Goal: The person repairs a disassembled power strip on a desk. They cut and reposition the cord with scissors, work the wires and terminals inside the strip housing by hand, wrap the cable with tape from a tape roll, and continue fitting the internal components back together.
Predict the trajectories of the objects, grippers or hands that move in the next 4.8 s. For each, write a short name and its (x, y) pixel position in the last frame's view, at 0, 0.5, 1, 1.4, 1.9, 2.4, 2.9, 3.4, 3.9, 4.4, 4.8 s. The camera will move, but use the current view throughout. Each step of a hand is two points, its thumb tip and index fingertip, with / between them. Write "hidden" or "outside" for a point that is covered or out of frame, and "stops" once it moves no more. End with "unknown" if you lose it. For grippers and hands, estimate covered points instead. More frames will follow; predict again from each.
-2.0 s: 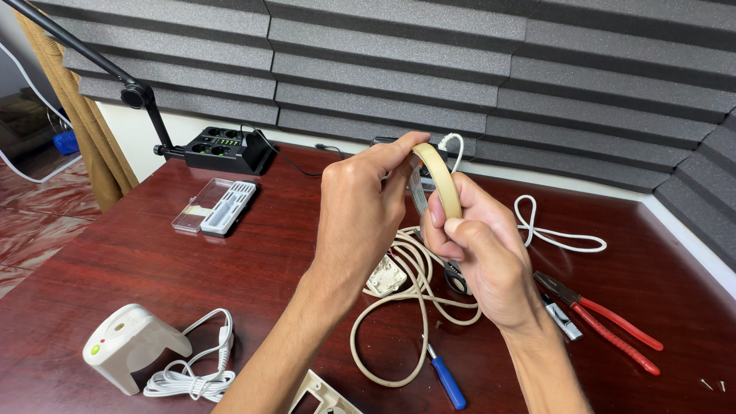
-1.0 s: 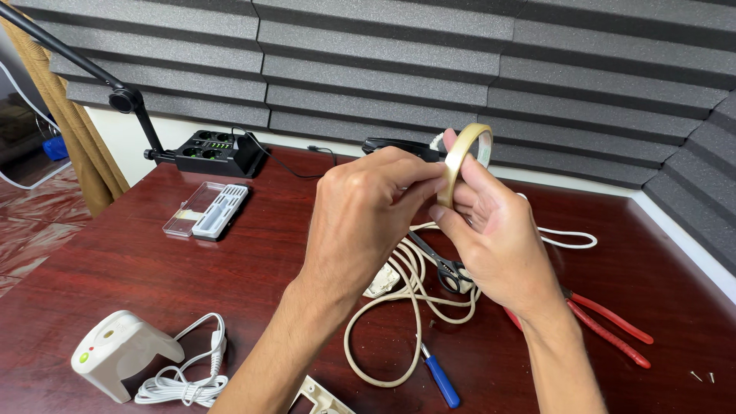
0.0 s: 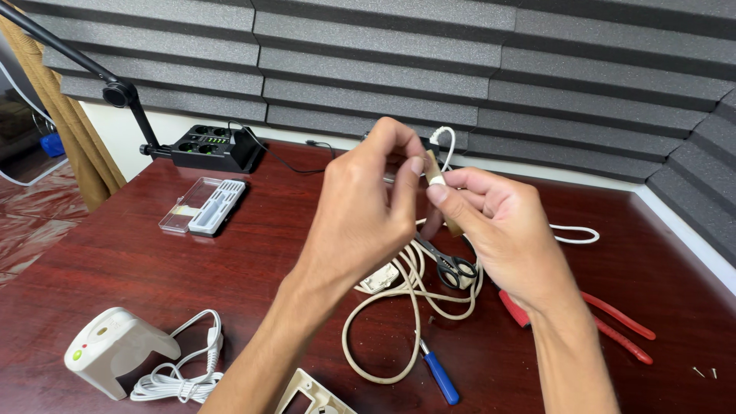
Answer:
roll of clear tape: (440, 193) (432, 195) (422, 191) (425, 201) (426, 244) (414, 252) (403, 257) (370, 227) (362, 231) (375, 249) (402, 267)
black scissors: (449, 266) (449, 266) (449, 266) (449, 266) (449, 266) (449, 266) (449, 266) (449, 266) (444, 260) (499, 235) (469, 249)
left hand: (417, 160)/(412, 156) (415, 173)/(404, 123) (405, 162)/(403, 158) (413, 160)/(403, 162) (406, 157)/(394, 147) (404, 155)/(396, 143) (391, 163)/(386, 160) (390, 133)/(385, 134) (395, 147)/(388, 145) (397, 171)/(392, 174) (419, 186)/(412, 187)
right hand: (434, 191)/(414, 190) (423, 197)/(408, 185) (414, 202)/(407, 188) (416, 195)/(411, 198) (415, 184)/(412, 183) (412, 198)/(405, 197) (400, 204)/(393, 203) (473, 212)/(475, 203) (456, 278)/(452, 253) (519, 263)/(501, 226) (502, 279)/(475, 243)

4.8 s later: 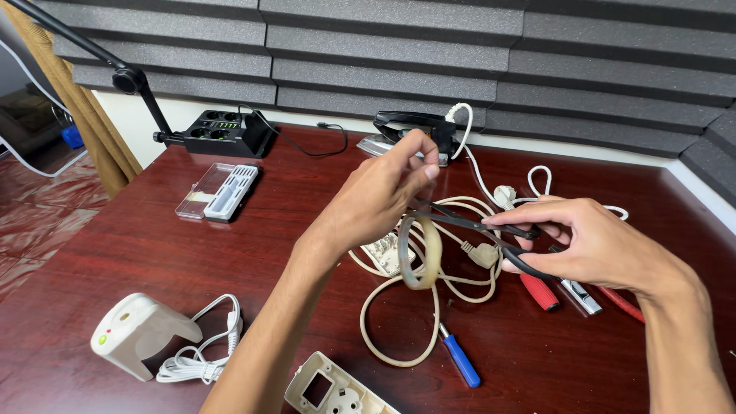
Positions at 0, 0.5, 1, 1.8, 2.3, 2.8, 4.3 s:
roll of clear tape: (419, 251) (419, 259) (423, 268) (428, 296) (411, 330) stops
black scissors: (489, 231) (487, 234) (488, 241) (490, 270) (491, 240) (483, 245) (483, 245)
power strip half with wiring: (385, 248) (385, 248) (385, 248) (385, 248) (385, 248) (385, 248) (370, 252)
small piece of clear tape: hidden hidden hidden (428, 209) (414, 200) (402, 216) (401, 235)
left hand: (436, 167)/(428, 168) (442, 169)/(437, 172) (452, 176)/(445, 183) (436, 180)/(430, 189) (410, 186)/(406, 190) (395, 213)/(395, 206) (400, 222)/(400, 218)
right hand: (522, 262)/(494, 225) (526, 262)/(494, 227) (524, 270)/(488, 233) (512, 303)/(494, 269) (493, 260)/(504, 258) (402, 222)/(400, 224) (399, 241)/(397, 244)

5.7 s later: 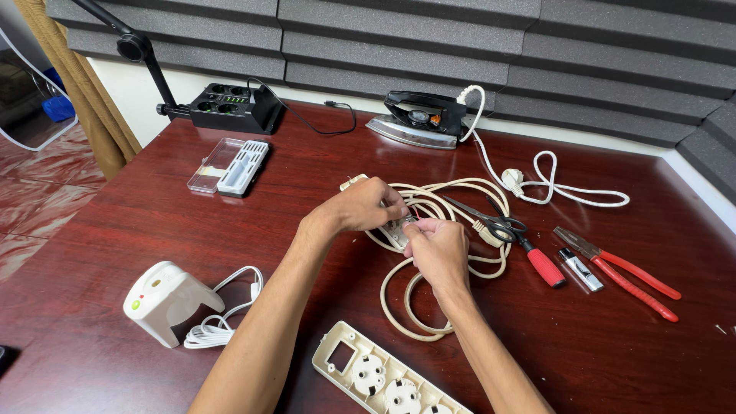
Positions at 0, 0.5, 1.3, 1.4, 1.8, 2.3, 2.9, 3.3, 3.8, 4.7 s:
small piece of clear tape: (408, 219) (408, 222) (417, 213) (414, 213) (412, 210) (413, 214) (415, 207) (418, 203) (420, 204) (420, 209)
left hand: (404, 213)/(405, 213) (405, 217)/(401, 217) (414, 208)/(412, 210) (413, 197)/(414, 186) (412, 204)/(400, 178) (408, 211)/(393, 179) (410, 211)/(389, 171) (414, 199)/(379, 160) (415, 202)/(388, 153) (421, 213)/(404, 159)
right hand: (407, 225)/(403, 230) (404, 227)/(404, 235) (415, 220)/(419, 213) (415, 221)/(418, 212) (413, 220)/(416, 208) (417, 226)/(420, 214) (428, 211)/(420, 201) (428, 211)/(423, 200) (429, 211)/(423, 205) (424, 214)/(422, 209)

